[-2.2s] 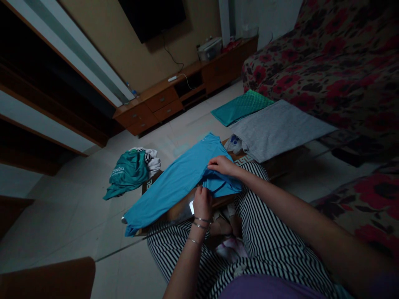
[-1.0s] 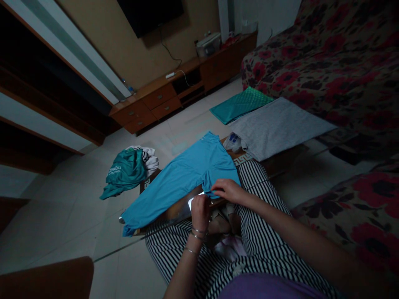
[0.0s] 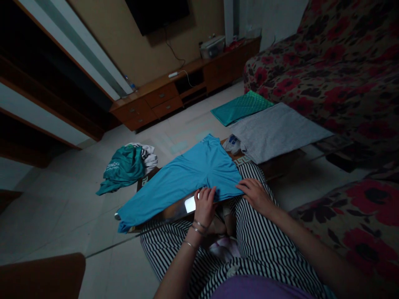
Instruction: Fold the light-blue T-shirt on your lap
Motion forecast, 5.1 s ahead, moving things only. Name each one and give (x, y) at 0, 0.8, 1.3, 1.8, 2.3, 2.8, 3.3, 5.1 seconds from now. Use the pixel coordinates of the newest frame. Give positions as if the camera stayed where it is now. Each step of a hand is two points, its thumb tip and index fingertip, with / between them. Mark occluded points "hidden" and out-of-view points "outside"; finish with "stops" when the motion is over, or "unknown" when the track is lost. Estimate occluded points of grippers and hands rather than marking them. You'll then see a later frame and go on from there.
light-blue T-shirt: (178, 178) (168, 182) (167, 182) (168, 185) (174, 183) (188, 175) (184, 177) (182, 181)
left hand: (213, 203)/(216, 190) (199, 183)/(201, 182) (195, 177)/(190, 175) (193, 182)/(187, 173) (194, 178)/(190, 172) (139, 200)/(140, 193) (117, 193)/(116, 194) unknown
right hand: (246, 194)/(236, 187) (210, 157)/(208, 156) (220, 156)/(221, 157) (221, 147)/(225, 148) (216, 135)/(220, 134) (222, 153)/(223, 149) (226, 160)/(228, 155) (226, 159)/(233, 155)

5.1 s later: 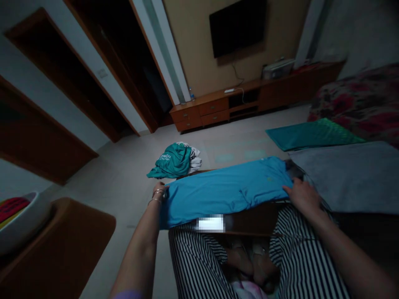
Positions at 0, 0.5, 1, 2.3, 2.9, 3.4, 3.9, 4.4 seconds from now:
light-blue T-shirt: (223, 189) (217, 188) (219, 188) (249, 179) (250, 180) (246, 181) (238, 180) (221, 187)
right hand: (285, 185)/(295, 184) (289, 184)/(298, 184) (294, 187)/(301, 185) (295, 159)/(295, 152) (287, 157)/(297, 149) (288, 158)/(289, 158) (283, 159)/(287, 159) (286, 179)/(293, 175)

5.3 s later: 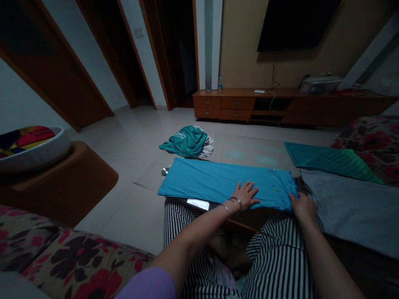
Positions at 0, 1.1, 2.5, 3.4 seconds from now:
light-blue T-shirt: (228, 183) (218, 184) (192, 180) (245, 167)
left hand: (260, 200)/(258, 189) (162, 194)/(159, 196) (160, 193)/(159, 194) (266, 177)/(268, 175)
right hand: (291, 195)/(298, 195) (221, 176)/(221, 174) unknown

